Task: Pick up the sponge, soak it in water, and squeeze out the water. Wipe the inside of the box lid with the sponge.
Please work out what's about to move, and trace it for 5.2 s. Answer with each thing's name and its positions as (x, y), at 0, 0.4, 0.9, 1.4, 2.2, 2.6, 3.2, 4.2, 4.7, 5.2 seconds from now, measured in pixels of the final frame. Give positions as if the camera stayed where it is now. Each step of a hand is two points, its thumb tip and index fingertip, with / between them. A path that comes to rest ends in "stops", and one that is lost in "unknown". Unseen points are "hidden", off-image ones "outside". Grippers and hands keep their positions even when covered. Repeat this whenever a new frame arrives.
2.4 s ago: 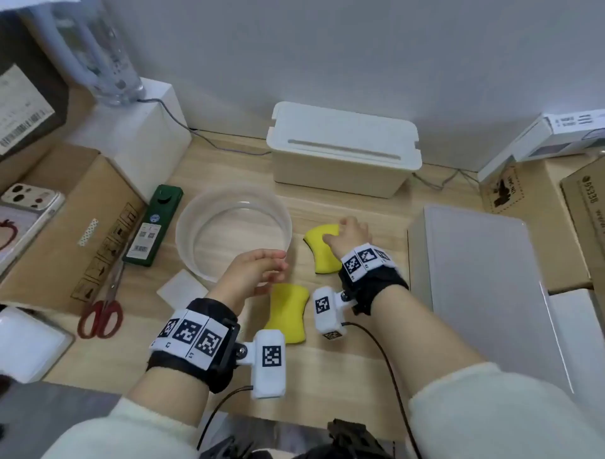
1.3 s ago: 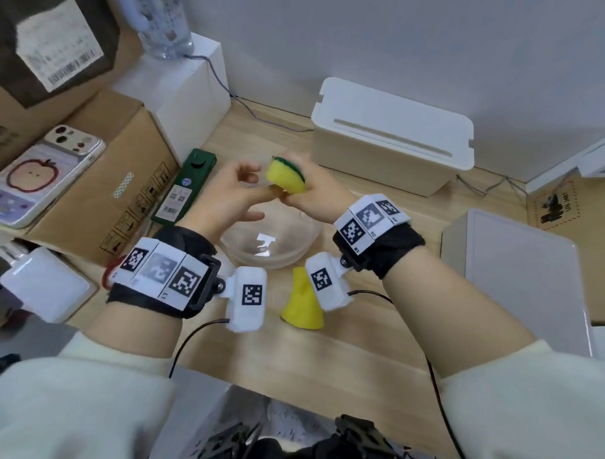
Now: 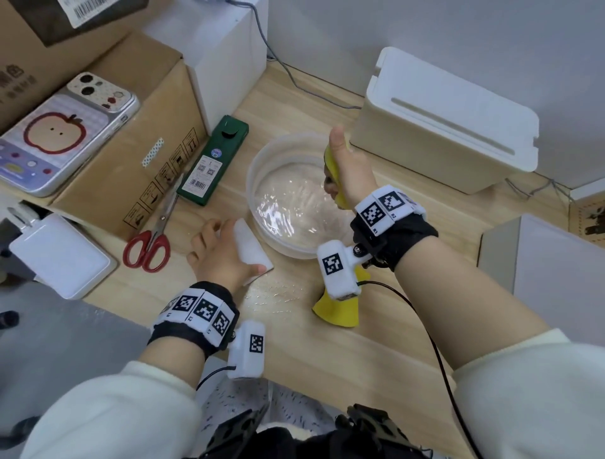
yellow and green sponge: (333, 170) (338, 183) (337, 164) (344, 183) outside outside outside outside outside outside
gray rectangular box lid: (562, 279) (562, 279) (562, 279) (562, 279) (562, 279) (562, 279) (551, 326) outside outside outside
white rectangular storage box: (498, 256) (498, 256) (498, 256) (498, 256) (498, 256) (498, 256) (498, 256) (498, 256) (511, 288) (522, 318)
left hand: (263, 268)/(237, 223) (262, 268)/(236, 221) (263, 268)/(237, 220) (260, 223)/(231, 197) (531, 341)/(512, 312) (521, 338)/(518, 318) (535, 342)/(525, 320) outside unknown
right hand: (330, 118)/(337, 170) (329, 169)/(317, 142) (324, 145)/(309, 152) (318, 170)/(323, 158) outside outside outside outside unknown

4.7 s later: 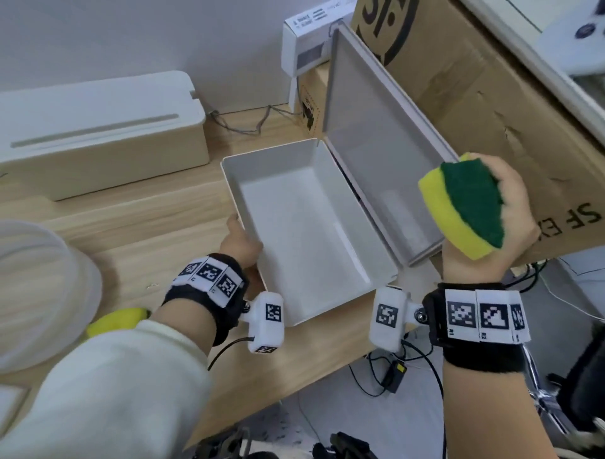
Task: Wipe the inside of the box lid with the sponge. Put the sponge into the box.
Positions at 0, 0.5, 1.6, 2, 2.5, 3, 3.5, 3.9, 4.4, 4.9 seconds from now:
yellow and green sponge: (440, 233) (409, 245) (413, 252) (289, 226) (232, 206) (220, 209) stops
yellow and green sponge: (117, 322) (117, 322) (117, 322) (117, 322) (117, 322) (112, 351) (118, 353) outside outside outside
gray rectangular box lid: (371, 173) (370, 186) stops
white rectangular storage box: (267, 229) (283, 234) (278, 245) (267, 249) (264, 232) stops

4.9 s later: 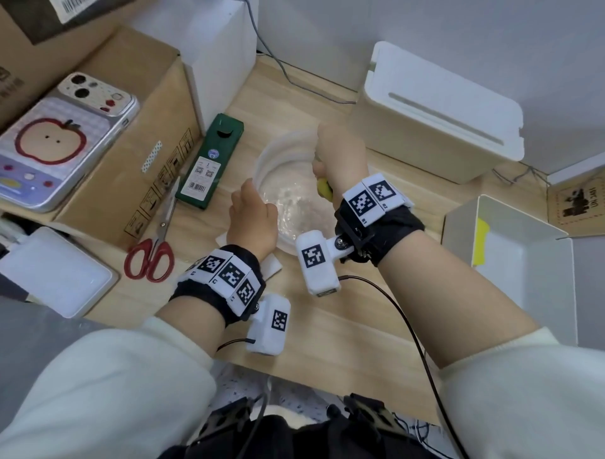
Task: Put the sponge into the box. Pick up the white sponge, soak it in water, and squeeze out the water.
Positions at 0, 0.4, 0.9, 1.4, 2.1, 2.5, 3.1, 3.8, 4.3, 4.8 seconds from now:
yellow and green sponge: (324, 185) (332, 153) (337, 139) (325, 129) (362, 178) (488, 228) (513, 257) (502, 252) stops
white sponge: (267, 265) (267, 265) (267, 265) (267, 265) (267, 265) (267, 265) (267, 265) (267, 265) (247, 249) (244, 232)
left hand: (269, 205)/(257, 183) (267, 206)/(254, 182) (268, 206)/(255, 182) (267, 205)/(252, 179) (327, 171)/(307, 138) (473, 212)/(472, 217) (472, 242)/(485, 228) (415, 204)/(428, 193) (245, 259)/(238, 234) (228, 209)/(240, 199)
right hand: (321, 131)/(332, 150) (304, 149)/(320, 131) (377, 86)/(334, 133) (330, 104)/(340, 136) (341, 196)/(338, 159) (466, 242)/(461, 225) (516, 261)/(506, 263) (494, 199)/(497, 181) (262, 287)/(261, 259) (258, 286)/(228, 206)

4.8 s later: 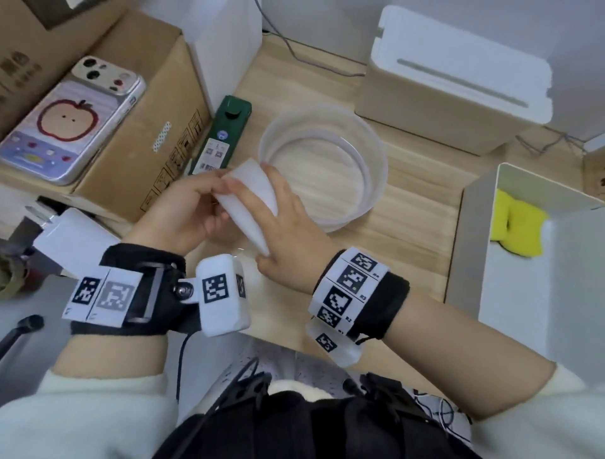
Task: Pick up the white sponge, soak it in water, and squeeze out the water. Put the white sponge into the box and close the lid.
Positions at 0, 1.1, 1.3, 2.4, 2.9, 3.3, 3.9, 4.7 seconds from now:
white sponge: (248, 203) (349, 106) (344, 112) hidden (332, 157) (355, 146) (547, 244) (502, 272)
left hand: (232, 181)/(244, 173) (274, 179)/(261, 126) (273, 180)/(262, 126) (271, 181)/(261, 127) (272, 179)/(262, 126) (358, 177)/(341, 118) (513, 212)/(514, 200) (491, 255)/(491, 247)
right hand: (263, 256)/(230, 177) (330, 101)/(340, 119) (329, 107)/(335, 113) (345, 102)/(346, 134) (323, 113)/(321, 149) (344, 157)/(347, 135) (539, 252)/(537, 247) (506, 254)/(520, 262)

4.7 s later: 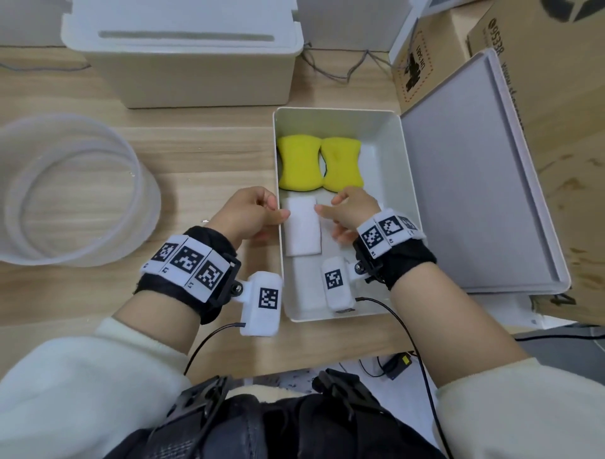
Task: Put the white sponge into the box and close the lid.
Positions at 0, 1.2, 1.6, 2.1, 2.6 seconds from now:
gray rectangular box lid: (480, 180) (419, 147) (370, 151) (346, 198) (348, 189)
left hand: (288, 211)/(275, 206) (286, 213)/(274, 207) (294, 200)/(303, 201) (296, 210)/(297, 197) (286, 209)/(289, 192)
right hand: (312, 202)/(331, 204) (445, 194)/(447, 195) (353, 198)/(359, 172) (372, 209)/(399, 184) (384, 214)/(408, 213)

